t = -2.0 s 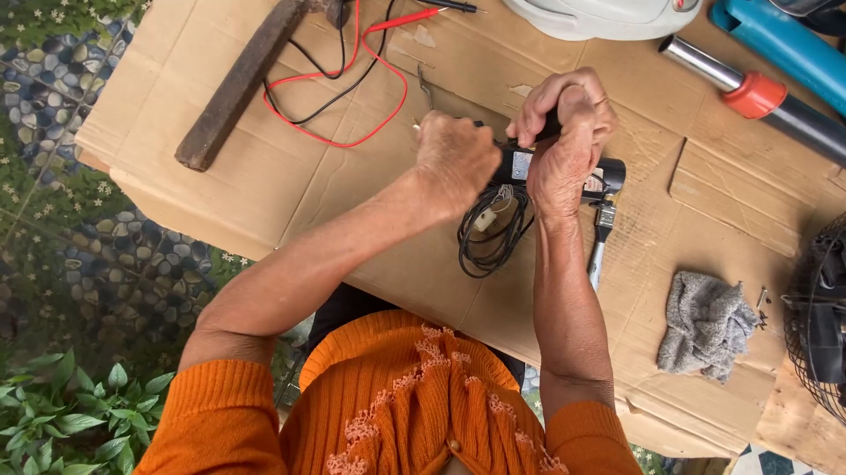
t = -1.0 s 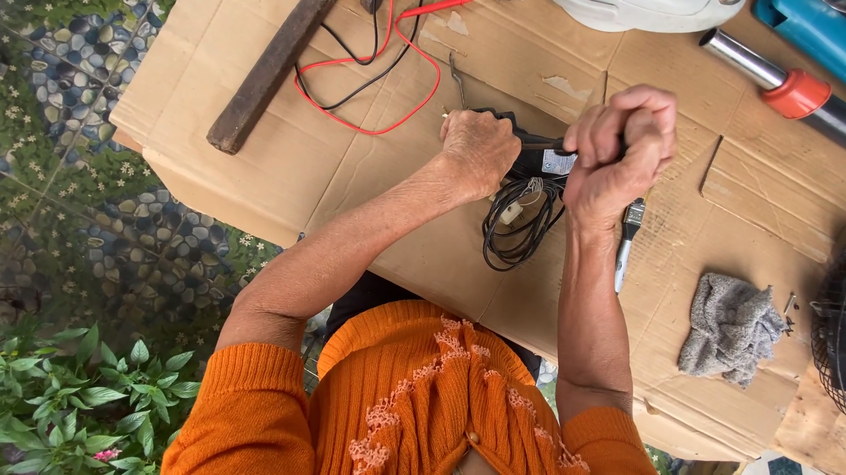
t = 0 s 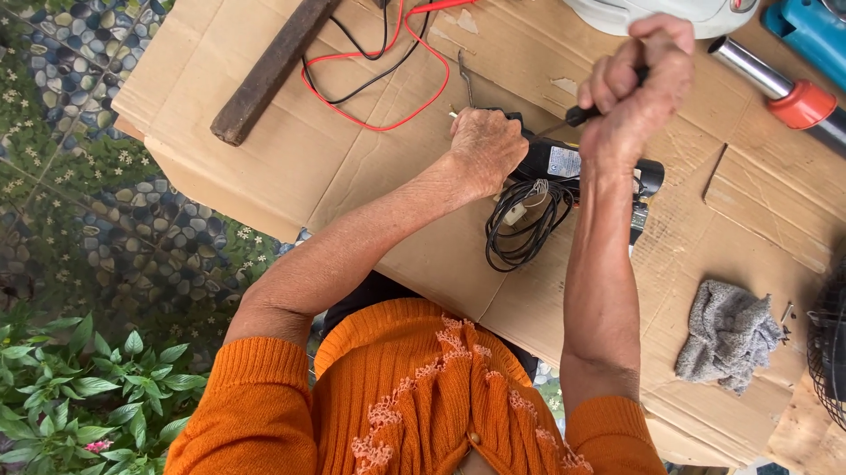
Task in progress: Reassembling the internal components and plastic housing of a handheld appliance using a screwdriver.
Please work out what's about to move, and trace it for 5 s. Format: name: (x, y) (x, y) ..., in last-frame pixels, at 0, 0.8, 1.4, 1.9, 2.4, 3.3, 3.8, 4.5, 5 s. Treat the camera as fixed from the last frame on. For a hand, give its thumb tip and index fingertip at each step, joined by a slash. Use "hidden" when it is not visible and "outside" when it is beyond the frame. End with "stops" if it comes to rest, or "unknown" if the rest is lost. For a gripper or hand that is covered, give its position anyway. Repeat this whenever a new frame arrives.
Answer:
black plastic fan neck housing: (553, 161) (562, 163) (531, 157) (579, 170) (579, 162) stops
black-handled screwdriver: (582, 113) (565, 106) (554, 101) (580, 116) (510, 120) hidden hidden hidden hidden
left hand: (487, 174)/(496, 161) (486, 175)/(477, 150) (483, 175)/(477, 146) (488, 174)/(478, 152) (480, 173)/(499, 170) (512, 240)/(501, 190) (495, 241)/(486, 192) (499, 276)/(474, 179) (506, 280)/(440, 167)

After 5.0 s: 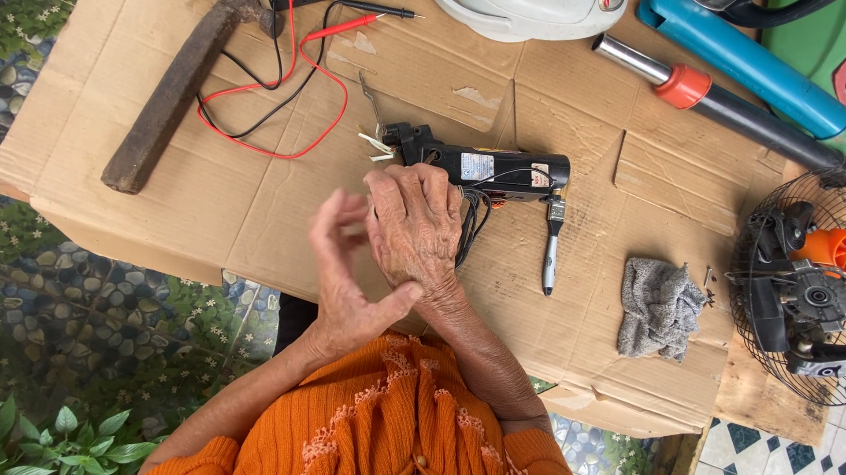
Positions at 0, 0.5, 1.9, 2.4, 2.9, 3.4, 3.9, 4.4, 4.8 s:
black plastic fan neck housing: (473, 168) (473, 168) (473, 168) (473, 168) (473, 168) (477, 166) (479, 184) (440, 209) (437, 212)
black-handled screwdriver: hidden hidden hidden (351, 209) (477, 210) (534, 269) (606, 333) (557, 274) (532, 248)
coiled black power cord with plug: (473, 219) (473, 219) (473, 219) (473, 219) (473, 219) (473, 219) (403, 200) (382, 160) (381, 152)
left hand: (426, 294)/(343, 191) (416, 312)/(432, 288) (406, 277)/(405, 227) (379, 196)/(382, 177) (366, 171)/(358, 136) (500, 209)/(514, 145) (477, 224)/(511, 234) (395, 241)/(443, 246) (426, 305)/(394, 223)
right hand: (372, 195)/(368, 179) (376, 199)/(381, 188) (359, 242)/(359, 217) (392, 216)/(379, 198) (493, 200)/(474, 170) (527, 238)/(526, 232) (590, 327)/(609, 325) (577, 310)/(575, 286) (537, 280)/(546, 261)

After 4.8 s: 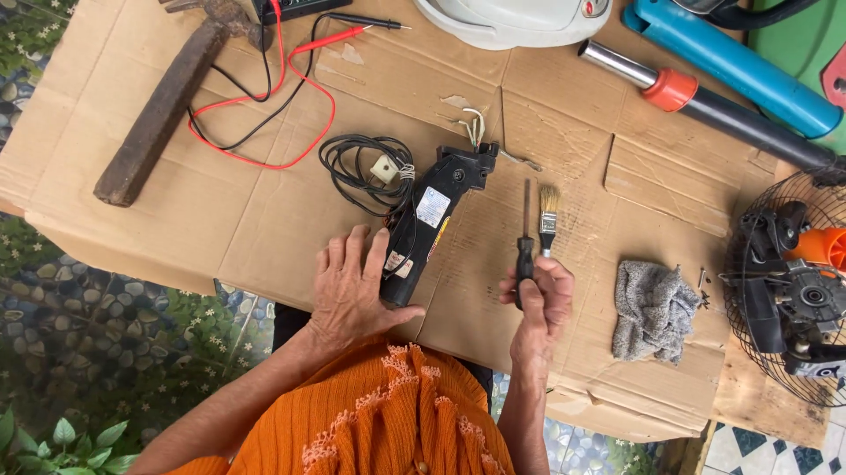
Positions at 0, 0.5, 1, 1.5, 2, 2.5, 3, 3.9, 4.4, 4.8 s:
black plastic fan neck housing: (428, 216) (412, 197) (415, 192) (421, 197) (429, 200) (428, 203) (426, 206) (418, 203) (408, 202) (413, 208)
black-handled screwdriver: (525, 251) (506, 230) (500, 227) (497, 222) (489, 224) (489, 222) (478, 220) (467, 214) (433, 201) (457, 191)
left hand: (419, 309)/(385, 227) (400, 269)/(368, 212) (414, 272)/(377, 209) (424, 280)/(383, 214) (432, 288)/(387, 219) (430, 288)/(387, 220) (427, 293)/(387, 229) (417, 285)/(385, 230) (407, 269)/(390, 237) (418, 280)/(395, 247)
right hand: (530, 282)/(538, 263) (501, 246)/(517, 232) (498, 242)/(510, 229) (497, 236)/(509, 223) (505, 238)/(484, 239) (486, 233)/(499, 220) (489, 232)/(480, 222) (458, 243)/(478, 218) (423, 225)/(421, 204) (440, 206)/(464, 191)

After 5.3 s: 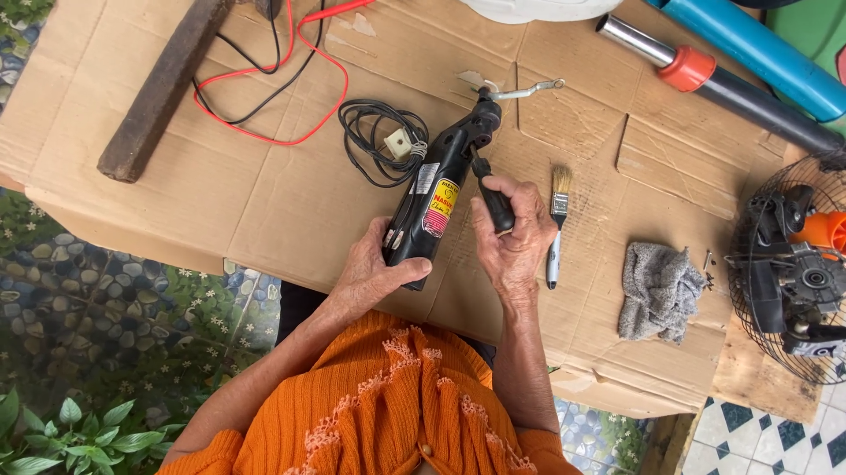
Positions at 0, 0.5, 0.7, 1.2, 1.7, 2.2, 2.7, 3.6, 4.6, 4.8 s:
black-handled screwdriver: (486, 182) (488, 194) (481, 215) (481, 206) (488, 205) (488, 205) (481, 193) (489, 180) stops
left hand: (436, 267)/(407, 231) (432, 267)/(408, 230) (425, 256)/(413, 231) (419, 255)/(409, 234) (424, 255)/(409, 234) (426, 255)/(408, 233) (432, 258)/(406, 232) (436, 266)/(404, 219) (416, 259)/(382, 206) (414, 259)/(383, 206)
right hand: (475, 192)/(489, 180) (480, 213)/(490, 208) (476, 239)/(484, 234) (475, 228)/(483, 222) (482, 228)/(488, 223) (482, 229)/(489, 224) (472, 211)/(480, 205) (474, 191)/(502, 183) (489, 204)/(498, 188) (482, 201)/(504, 195)

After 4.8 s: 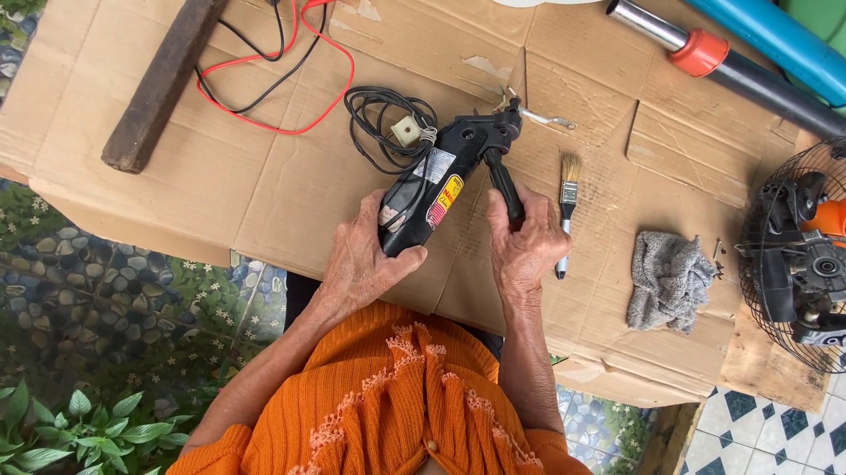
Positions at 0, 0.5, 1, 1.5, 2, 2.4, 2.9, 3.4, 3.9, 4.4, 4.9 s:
black-handled screwdriver: (497, 170) (499, 200) (509, 200) (532, 178) (547, 187) (553, 190) (517, 194) (537, 198) (514, 172) (524, 134) (531, 136)
left hand: (423, 250)/(390, 197) (426, 254)/(394, 198) (423, 247)/(389, 202) (422, 245)/(392, 204) (418, 245)/(392, 205) (417, 244)/(393, 205) (426, 244)/(393, 201) (409, 249)/(377, 182) (410, 253)/(382, 187) stops
right hand: (491, 191)/(513, 185) (496, 230)/(515, 219) (519, 228)/(535, 217) (559, 193)/(569, 189) (570, 207)/(594, 196) (576, 212)/(602, 204) (515, 227)/(535, 216) (547, 219)/(574, 212) (533, 185)/(553, 173) (551, 116)/(565, 108) (568, 114)/(583, 115)

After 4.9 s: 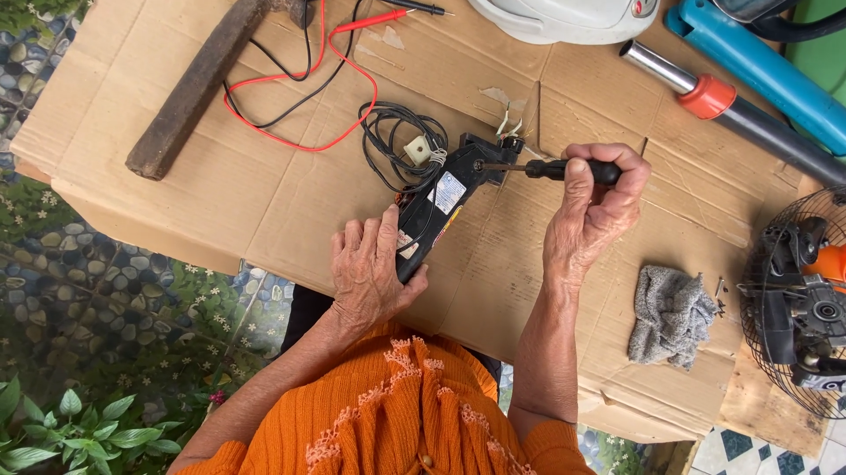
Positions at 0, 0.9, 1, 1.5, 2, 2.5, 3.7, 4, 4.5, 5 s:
black-handled screwdriver: (543, 169) (530, 156) (527, 155) (519, 159) (521, 159) (547, 177) (536, 125) (542, 105) (444, 131) (500, 82)
left hand: (419, 271)/(396, 207) (423, 266)/(396, 208) (427, 260)/(393, 210) stops
right hand: (581, 151)/(595, 153) (543, 134)/(551, 130) (547, 131)/(551, 128) (518, 155)/(524, 139) (533, 152)/(541, 135) (577, 173)/(599, 171) (547, 99)/(567, 76) (558, 73)/(581, 51) (440, 125)/(450, 128) (496, 93)/(490, 51)

